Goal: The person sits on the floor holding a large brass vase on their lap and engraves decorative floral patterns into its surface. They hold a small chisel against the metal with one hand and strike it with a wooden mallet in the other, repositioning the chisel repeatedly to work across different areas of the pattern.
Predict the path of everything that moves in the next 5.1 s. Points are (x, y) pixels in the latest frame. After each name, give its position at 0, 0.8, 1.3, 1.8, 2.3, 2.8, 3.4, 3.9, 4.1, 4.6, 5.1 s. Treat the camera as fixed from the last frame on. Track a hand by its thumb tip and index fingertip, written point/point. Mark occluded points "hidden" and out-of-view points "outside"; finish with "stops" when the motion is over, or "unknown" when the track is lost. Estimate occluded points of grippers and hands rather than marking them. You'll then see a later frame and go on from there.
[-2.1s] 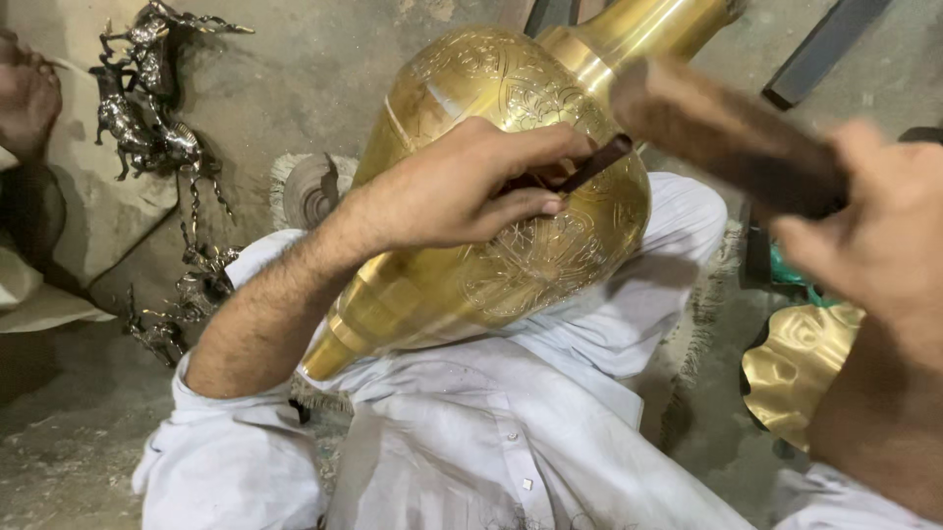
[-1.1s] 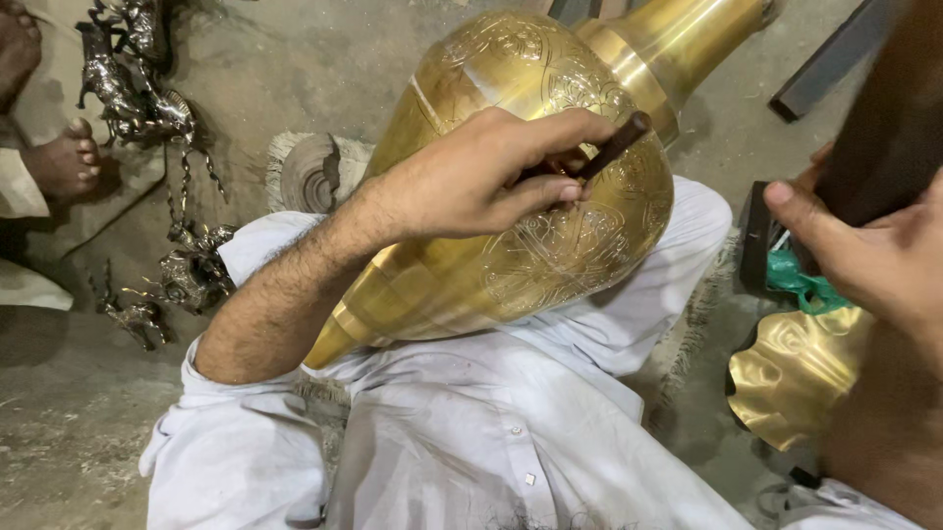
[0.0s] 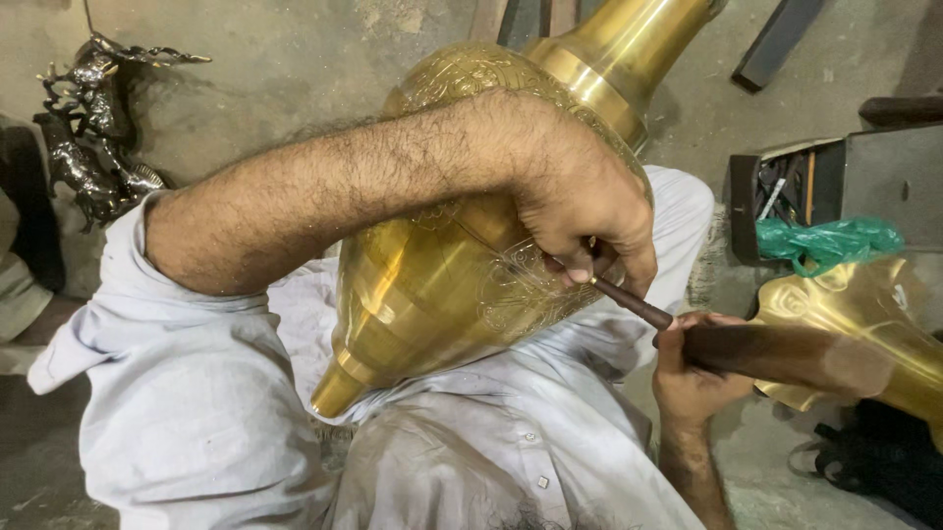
small dark metal chisel: (622, 297) (615, 295) (622, 260) (618, 214) (616, 217) (567, 193) (579, 221) (628, 235) (620, 247) (620, 235) (366, 218)
wooden bar mallet: (774, 353) (777, 376) (726, 284) (745, 203) (721, 182) (783, 132) (721, 160) (717, 233) (740, 261) (801, 242) (686, 273)
left hand: (573, 286)/(629, 310) (571, 290)/(639, 302) (573, 273)/(628, 252) (585, 245)/(637, 192) (576, 248)/(606, 209) (547, 238)/(567, 176) (561, 261)/(591, 203) (581, 259)/(637, 227) (574, 267)/(632, 238) (574, 262)/(631, 221) (388, 241)/(370, 200)
right hand: (671, 317)/(716, 311) (653, 308)/(685, 312) (690, 289)/(722, 276) (739, 238)/(788, 211) (731, 226)/(772, 205) (757, 203)/(812, 146) (761, 221)/(808, 178) (660, 273)/(691, 250) (698, 281)/(741, 271) (699, 261)/(741, 254) (625, 274)/(644, 260)

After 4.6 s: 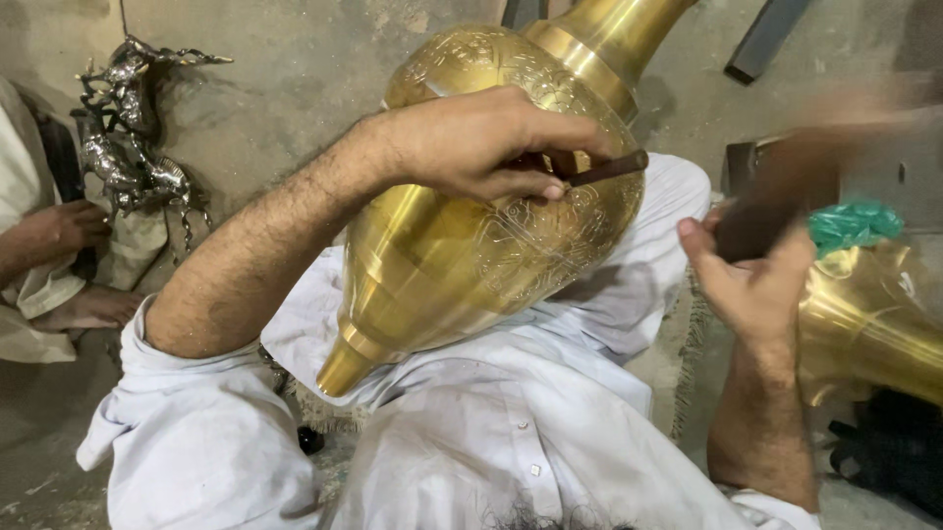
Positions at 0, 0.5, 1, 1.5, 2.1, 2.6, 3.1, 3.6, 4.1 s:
large engraved brass vase: (501, 184) (504, 185) (512, 197) (496, 214) (474, 210) (468, 203) (511, 174) stops
small dark metal chisel: (601, 172) (368, 170) (383, 255) (406, 265) (440, 203) (448, 245) (462, 231) (455, 233) (439, 249)
wooden bar mallet: (781, 191) (677, 236) (670, 253) (652, 264) (757, 188) (634, 170) (554, 109) (453, 169) (542, 127)
left hand: (560, 201)/(611, 159) (388, 193)/(373, 155) (406, 266)/(389, 237) (425, 284)/(412, 252) (459, 231)/(441, 193) (476, 250)/(451, 241) (487, 240)/(446, 227) (477, 236)/(448, 228) (464, 251)/(430, 243)
right hand: (686, 216)/(726, 210) (617, 239)/(636, 227) (625, 246)/(635, 245) (605, 259)/(616, 254) (683, 237)/(716, 214) (667, 224)/(680, 172) (652, 121)/(620, 92) (592, 152)/(548, 132) (575, 174)/(530, 137)

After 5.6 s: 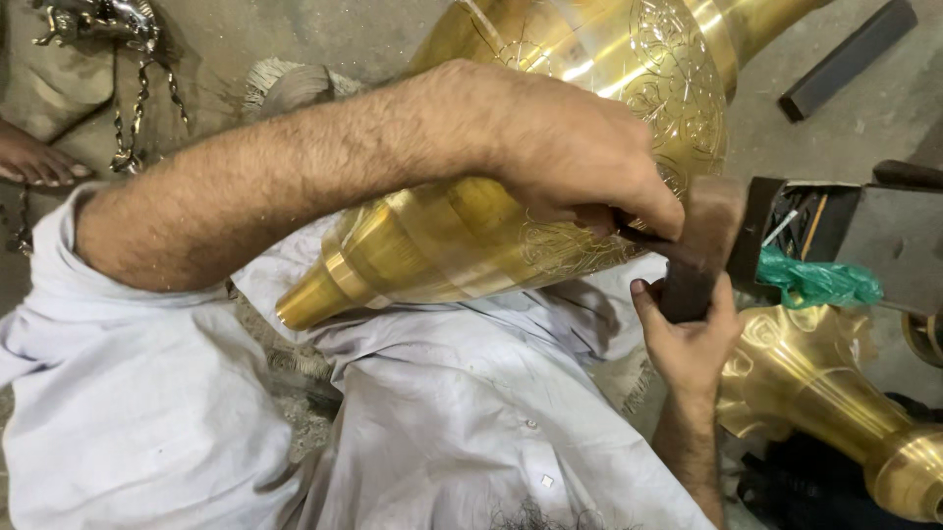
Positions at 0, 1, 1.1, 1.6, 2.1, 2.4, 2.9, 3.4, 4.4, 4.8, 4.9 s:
small dark metal chisel: (641, 238) (633, 288) (633, 286) (637, 255) (649, 217) (651, 189) (725, 108) (756, 122) outside outside (566, 14)
wooden bar mallet: (700, 253) (796, 383) (711, 327) (823, 330) (871, 284) (766, 215) (918, 90) outside outside outside outside
left hand: (609, 246)/(659, 245) (582, 277)/(628, 281) (582, 275)/(631, 279) (584, 251)/(654, 249) (598, 234)/(670, 214) (595, 206)/(669, 173) (657, 155)/(748, 90) (683, 159)/(804, 89) outside (629, 8)/outside (611, 38)/(574, 6)
right hand: (633, 271)/(671, 248) (665, 321)/(716, 322) (664, 317)/(714, 319) (690, 296)/(739, 307) (718, 275)/(775, 269) (762, 242)/(812, 236) (848, 168)/(939, 142) (899, 190)/outside outside outside outside

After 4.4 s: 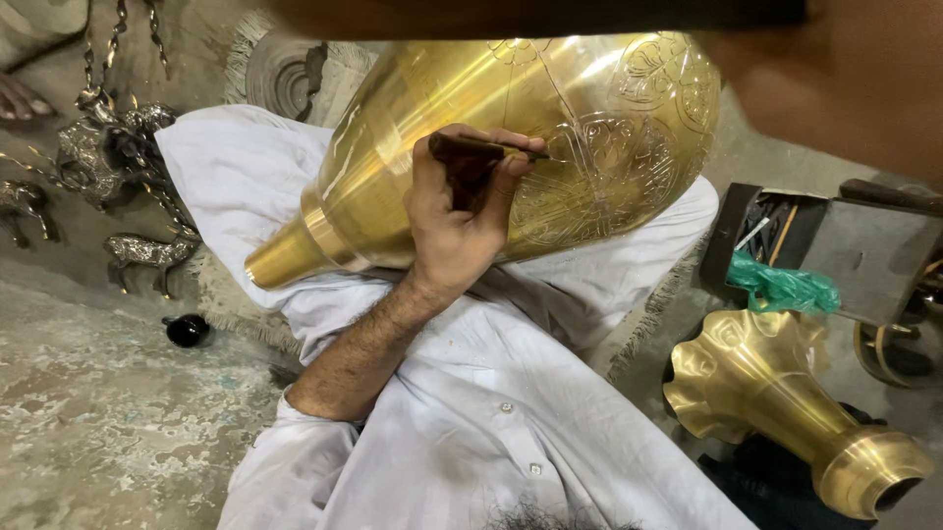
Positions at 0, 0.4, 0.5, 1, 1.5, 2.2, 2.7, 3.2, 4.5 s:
small dark metal chisel: (489, 147) (471, 172) (467, 183) (470, 181) (495, 180) (490, 206) (508, 188) (530, 200) (499, 233)
wooden bar mallet: (575, 15) (382, 110) (412, 132) (394, 106) (529, 137) (558, 138) (536, 134) (582, 162) (514, 217)
left hand: (512, 165)/(486, 143) (499, 186)/(474, 168) (491, 196)/(470, 181) (492, 199)/(475, 180) (503, 210)/(507, 175) (498, 224)/(494, 195) (506, 220)/(507, 184) (515, 224)/(528, 188) (513, 240)/(509, 225)
right hand: (692, 49)/(687, 23) (591, 93)/(567, 73) (572, 93)/(542, 76) (533, 116)/(532, 85) (621, 141)/(610, 106) (624, 175)/(620, 134) (624, 178)/(624, 135) (630, 185)/(639, 153) (590, 203)/(564, 176)

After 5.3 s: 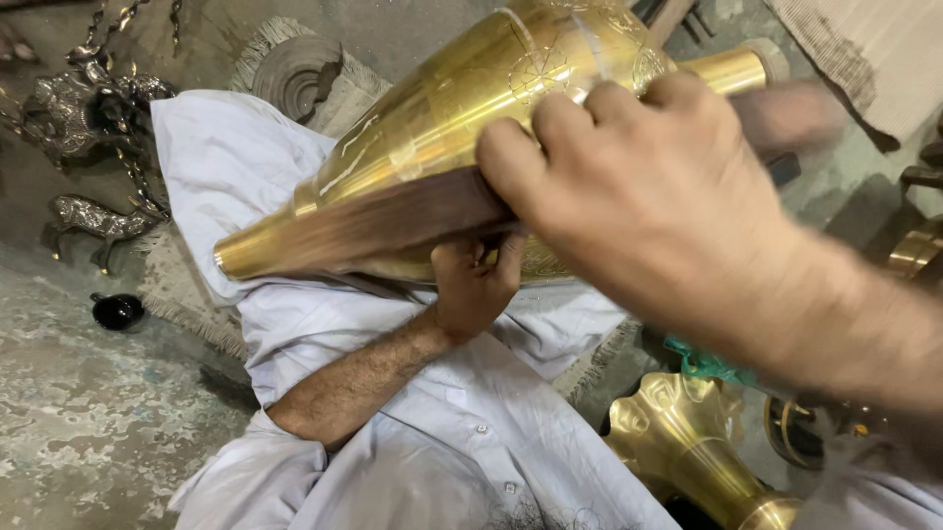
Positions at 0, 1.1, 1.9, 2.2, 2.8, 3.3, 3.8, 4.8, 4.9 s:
small dark metal chisel: hidden hidden hidden (473, 151) (505, 150) (574, 182) (603, 226) (592, 179) (587, 178)
wooden bar mallet: (494, 199) (460, 226) (464, 216) (722, 152) (746, 172) (779, 289) (740, 316) (781, 244) (738, 200)
left hand: (525, 228)/(520, 213) (514, 242)/(516, 228) (524, 240)/(527, 224) (487, 178)/(477, 130) (506, 191)/(504, 132) (552, 205)/(592, 159) (576, 221)/(612, 214) (557, 208)/(603, 165) (554, 205)/(597, 153)
right hand: (532, 220)/(557, 150) (582, 208)/(563, 176) (643, 198)/(632, 163) (683, 219)/(736, 146) (694, 191)/(711, 176) (752, 230)/(762, 241) (662, 301)/(708, 293) (690, 265)/(736, 248) (702, 247)/(750, 229)

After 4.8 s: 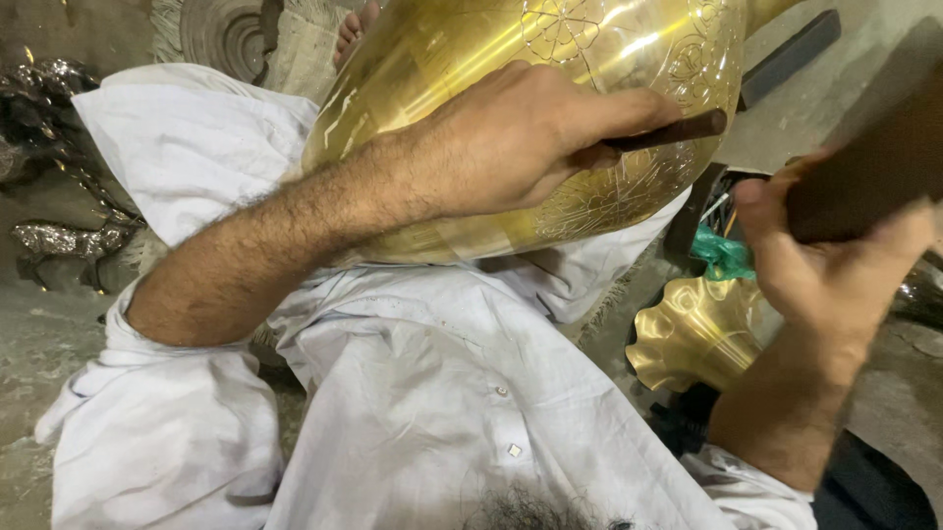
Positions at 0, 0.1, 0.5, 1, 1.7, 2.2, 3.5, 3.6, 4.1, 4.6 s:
small dark metal chisel: (663, 134) (658, 136) (616, 114) (545, 138) (518, 144) (572, 124) (616, 123) (602, 120) (571, 127) (500, 162)
wooden bar mallet: (869, 169) (821, 122) (726, 60) (627, 67) (520, 37) (637, 58) (691, 169) (693, 138) (633, 49) (501, 119)
left hand: (619, 171)/(678, 116) (616, 169)/(672, 105) (597, 149)/(633, 81) (552, 163)/(543, 129) (545, 162)/(521, 144) (561, 151)/(571, 111) (595, 170)/(638, 101) (578, 165)/(606, 92) (540, 159)/(565, 96) (513, 173)/(506, 149)
right hand: (757, 200)/(812, 176) (772, 180)/(836, 157) (797, 141)/(831, 98) (797, 97)/(788, 34) (737, 96)/(721, 13) (781, 91)/(774, 13) (675, 203)/(718, 188) (716, 195)/(758, 159) (736, 101)/(746, 43) (668, 112)/(643, 64)

